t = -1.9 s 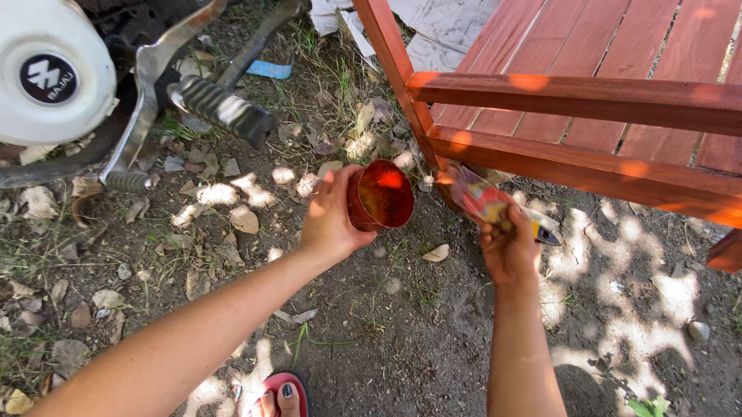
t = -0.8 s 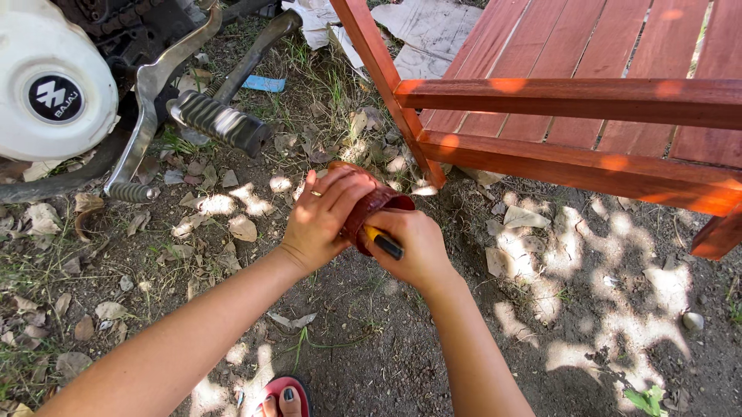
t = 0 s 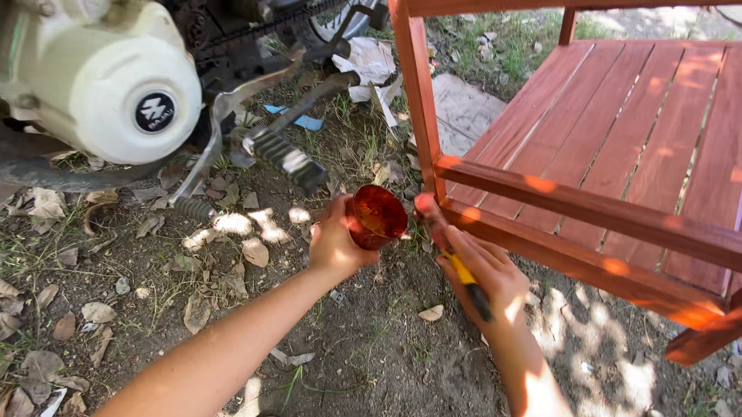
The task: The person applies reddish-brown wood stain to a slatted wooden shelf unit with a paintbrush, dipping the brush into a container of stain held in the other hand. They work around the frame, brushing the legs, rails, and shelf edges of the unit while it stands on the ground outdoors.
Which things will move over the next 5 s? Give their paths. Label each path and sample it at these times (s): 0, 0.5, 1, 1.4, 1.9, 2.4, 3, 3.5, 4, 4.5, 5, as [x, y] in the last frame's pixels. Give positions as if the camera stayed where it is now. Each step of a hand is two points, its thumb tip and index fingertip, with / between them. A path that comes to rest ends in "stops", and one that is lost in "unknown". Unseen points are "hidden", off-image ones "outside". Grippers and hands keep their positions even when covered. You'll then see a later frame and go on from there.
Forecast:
red stain cup: [377, 217] [350, 215] [360, 208] [361, 210] [358, 211] [367, 210] [364, 211] [380, 214] [376, 205] [383, 200] [403, 192]
paintbrush with yellow and black handle: [452, 256] [418, 243] [441, 152] [429, 224] [432, 239] [443, 271] [475, 257] [458, 242] [466, 155] [467, 175] [485, 76]
left hand: [373, 258]/[355, 202] [356, 254]/[330, 206] [365, 248]/[338, 197] [366, 248]/[338, 198] [364, 251]/[336, 201] [372, 250]/[341, 196] [372, 252]/[340, 195] [386, 258]/[355, 198] [384, 248]/[350, 192] [393, 239]/[353, 184] [413, 234]/[383, 179]
right hand: [446, 260]/[450, 228] [424, 245]/[408, 227] [450, 157]/[429, 127] [432, 230]/[417, 213] [441, 250]/[424, 222] [443, 272]/[437, 249] [469, 250]/[469, 238] [446, 237]/[447, 221] [464, 163]/[466, 137] [457, 170]/[463, 157] [469, 71]/[479, 49]

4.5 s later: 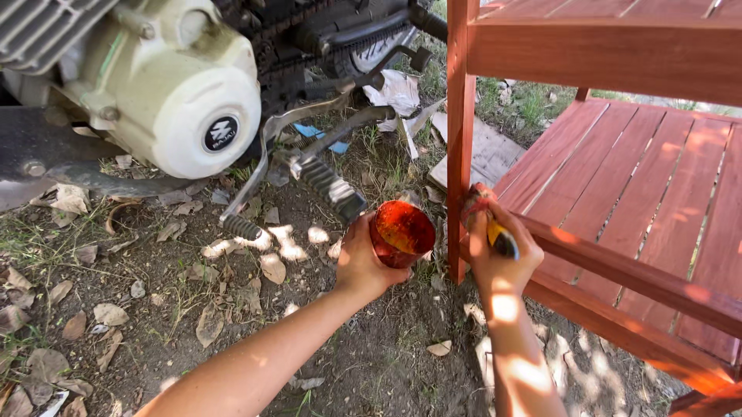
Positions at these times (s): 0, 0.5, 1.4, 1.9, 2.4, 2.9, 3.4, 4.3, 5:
red stain cup: [401, 234] [424, 230] [427, 231] [411, 236] [438, 226] [443, 200] [439, 203] [518, 195] [513, 210]
paintbrush with yellow and black handle: [489, 222] [519, 136] [458, 188] [454, 217] outside [652, 181] [641, 194] outside outside
left hand: [406, 273]/[374, 214] [429, 272]/[405, 215] [431, 273]/[409, 213] [417, 277]/[393, 216] [446, 273]/[411, 212] [450, 245]/[413, 178] [451, 251]/[418, 182] [517, 250]/[492, 166] [511, 262]/[494, 183]
right hand: [480, 217]/[486, 205] [505, 130]/[516, 112] [466, 204]/[434, 172] [458, 234]/[438, 202] [494, 9]/outside [646, 156]/[666, 134] [626, 187]/[654, 153] outside outside

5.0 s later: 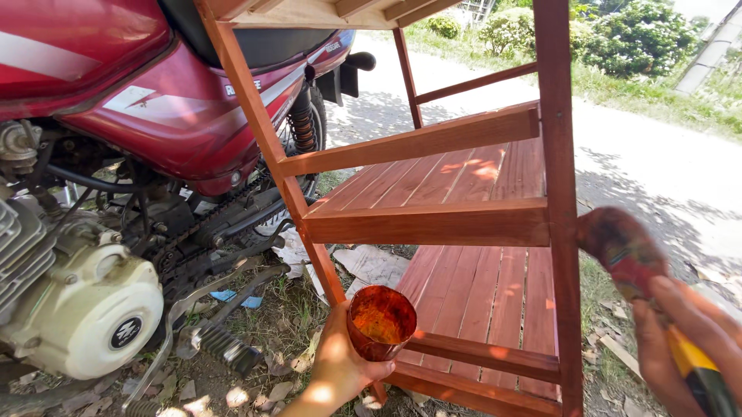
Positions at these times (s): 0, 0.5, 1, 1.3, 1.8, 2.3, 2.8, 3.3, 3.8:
red stain cup: [380, 323] [397, 333] [411, 329] [408, 334] [358, 326] [369, 325] [357, 321] [347, 313] [324, 334]
paintbrush with yellow and black handle: [663, 319] [489, 335] [568, 342] [561, 328] [399, 287] [516, 316] [474, 317] [478, 301] [311, 276]
left hand: [391, 367]/[362, 306] [405, 378]/[381, 314] [421, 375]/[395, 300] [423, 380]/[392, 309] [372, 366]/[341, 306] [383, 369]/[348, 307] [370, 364]/[337, 303] [362, 350]/[331, 295] [343, 361]/[303, 315]
right hand: [618, 313]/[636, 286] [483, 338]/[478, 310] [548, 321]/[556, 309] [533, 311]/[540, 287] [397, 286]/[391, 269] [502, 308]/[500, 293] [463, 315]/[449, 298] [467, 286]/[470, 274] [320, 286]/[303, 257]

